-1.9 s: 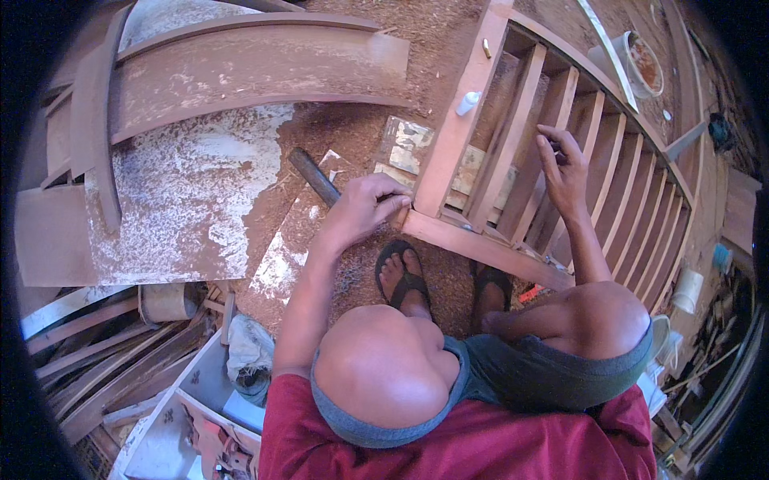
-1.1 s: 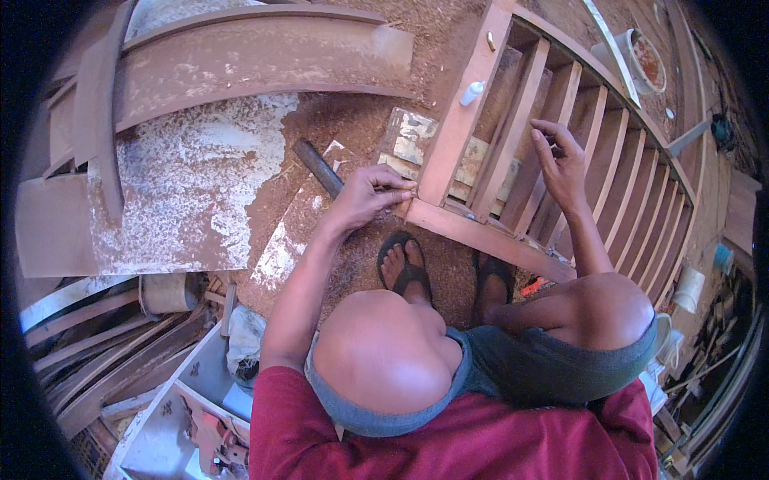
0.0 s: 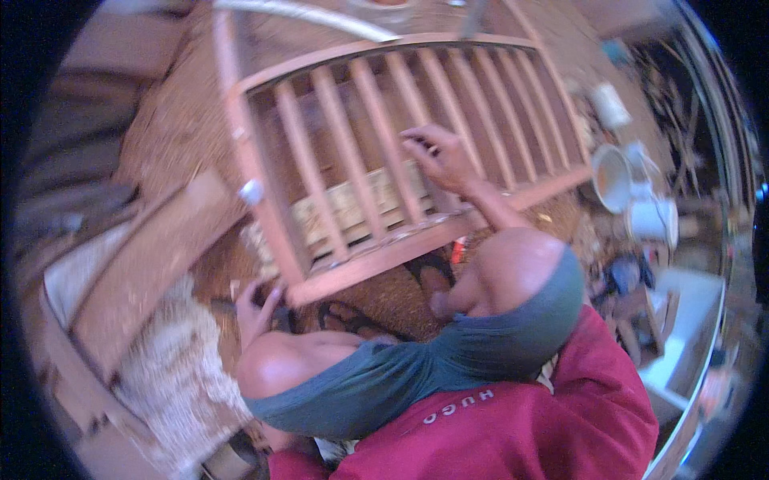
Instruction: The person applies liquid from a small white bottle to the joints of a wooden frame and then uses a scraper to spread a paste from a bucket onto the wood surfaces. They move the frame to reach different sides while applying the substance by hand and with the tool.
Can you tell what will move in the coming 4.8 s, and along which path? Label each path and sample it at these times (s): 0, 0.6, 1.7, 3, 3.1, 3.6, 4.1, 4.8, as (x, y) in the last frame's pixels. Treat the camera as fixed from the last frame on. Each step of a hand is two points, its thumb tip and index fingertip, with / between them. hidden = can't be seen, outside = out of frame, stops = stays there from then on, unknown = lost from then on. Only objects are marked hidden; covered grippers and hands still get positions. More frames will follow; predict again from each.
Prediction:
left hand: (279, 290)/(273, 278) (259, 221)/(245, 212) (247, 270)/(229, 263) (251, 302)/(244, 299) (245, 287)/(237, 284) (222, 215)/(218, 207) (198, 161)/(199, 163) (257, 293)/(248, 282)
right hand: (409, 145)/(408, 135) (573, 174)/(575, 170) (599, 188)/(601, 190) (331, 211)/(330, 203) (337, 213)/(338, 204) (377, 264)/(376, 258) (403, 265)/(403, 260) (359, 269)/(359, 265)

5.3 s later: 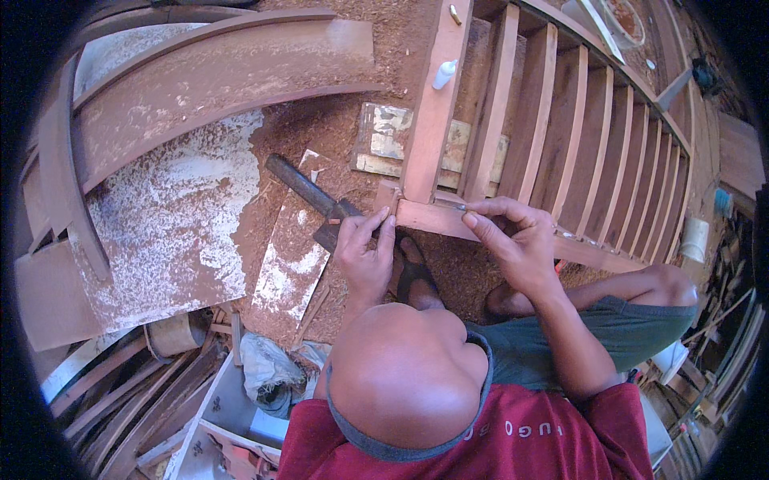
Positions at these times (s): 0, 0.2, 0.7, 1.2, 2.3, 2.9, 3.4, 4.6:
right hand: (470, 218)/(469, 212) (468, 218)/(468, 211) (465, 219)/(464, 210) (455, 218)/(452, 209) (414, 203)/(416, 193) (416, 240)/(417, 198) (427, 245)/(411, 195) (426, 249)/(406, 200)

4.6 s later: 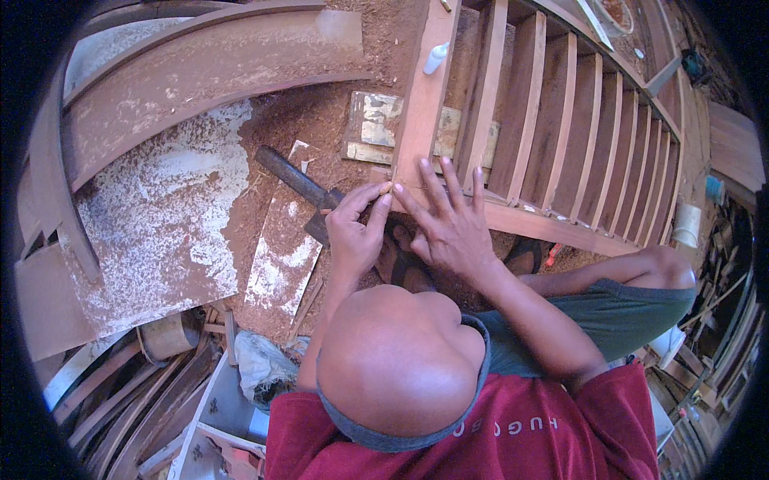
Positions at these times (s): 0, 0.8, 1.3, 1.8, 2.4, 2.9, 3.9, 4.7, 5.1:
small white glue bottle: (435, 58) (435, 58) (435, 58) (437, 61) (387, 67) (388, 57) (390, 34) (441, 165) (440, 167)
right hand: (421, 235)/(400, 185) (420, 227)/(401, 176) (421, 239)/(401, 192) (432, 80)/(445, 50) (393, 54)/(388, 36) (390, 59)/(393, 59) (392, 35)/(399, 34) (438, 170)/(434, 165) (437, 170)/(433, 165)

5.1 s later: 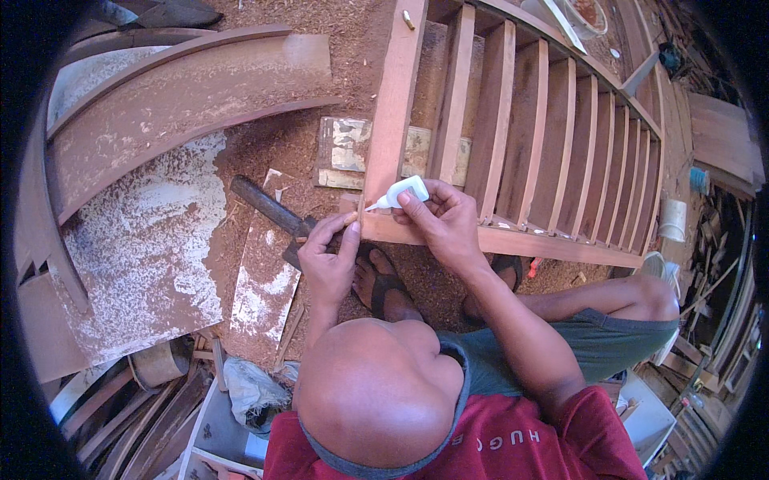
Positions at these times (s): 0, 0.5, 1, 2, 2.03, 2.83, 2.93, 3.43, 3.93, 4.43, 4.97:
thin wooden sliver scraper: (361, 206) (348, 210) (316, 206) (314, 206) (314, 206) (355, 201) (347, 197) (336, 198) (358, 207) (359, 211) (349, 220)
left hand: (354, 226)/(350, 215) (341, 226)/(336, 216) (312, 222)/(308, 212) (310, 220)/(308, 210) (311, 220)/(308, 210) (351, 211)/(350, 194) (342, 205)/(338, 189) (329, 209)/(324, 192) (355, 218)/(352, 202) (349, 217)/(354, 200) (330, 223)/(339, 210)

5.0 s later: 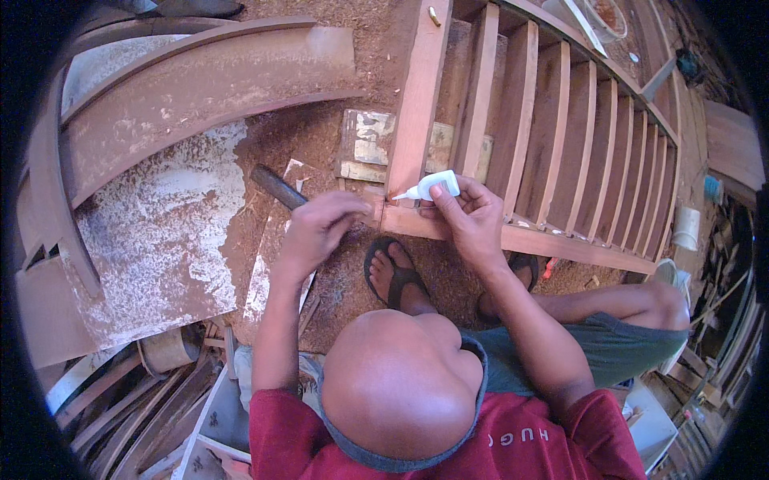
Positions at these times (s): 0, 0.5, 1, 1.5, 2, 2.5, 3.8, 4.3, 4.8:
small white glue bottle: (435, 186) (443, 181) (476, 158) outside (594, 5) outside (280, 218) (289, 234) (293, 236)
thin wooden sliver scraper: (370, 212) (341, 198) stops
left hand: (352, 215)/(361, 203) (286, 205)/(280, 201) (311, 178)/(306, 168) (522, 9)/(504, 3) (602, 9)/(583, 5) outside (287, 223)/(282, 214) (297, 240)/(288, 231) (303, 240)/(294, 231)
right hand: (435, 189)/(432, 182) (449, 181)/(442, 173) (498, 160)/(484, 152) (550, 11)/(512, 4) (667, 188)/(666, 182) (636, 269)/(637, 267) (407, 172)/(403, 162) (374, 192)/(386, 182) (379, 200)/(393, 192)

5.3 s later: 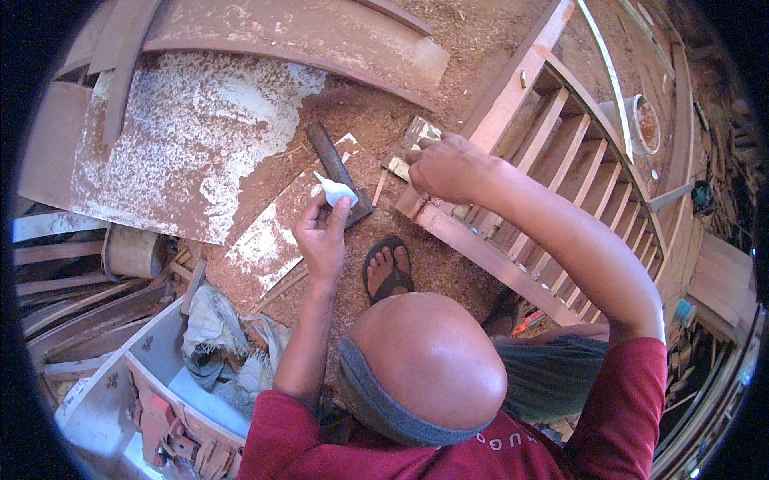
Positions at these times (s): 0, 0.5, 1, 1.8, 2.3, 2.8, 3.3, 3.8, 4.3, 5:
small white glue bottle: (339, 192) (355, 196) (390, 205) (390, 204) (392, 209) (400, 207) (401, 207) (402, 207) (404, 206) (377, 194)
left hand: (346, 201)/(340, 190) (362, 204)/(355, 192) (391, 215)/(386, 195) (388, 216)/(385, 196) (388, 221)/(387, 200) (387, 220)/(393, 198) (387, 218)/(393, 199) (387, 219)/(394, 198) (389, 217)/(396, 197) (372, 205)/(373, 184)
right hand: (424, 186)/(430, 181) (431, 189)/(437, 184) (484, 164)/(488, 155) (455, 191)/(453, 182) (440, 190)/(439, 182) (469, 153)/(464, 135) (468, 152)/(463, 133) (471, 151)/(462, 132) (473, 151)/(465, 132) (581, 167)/(581, 149)

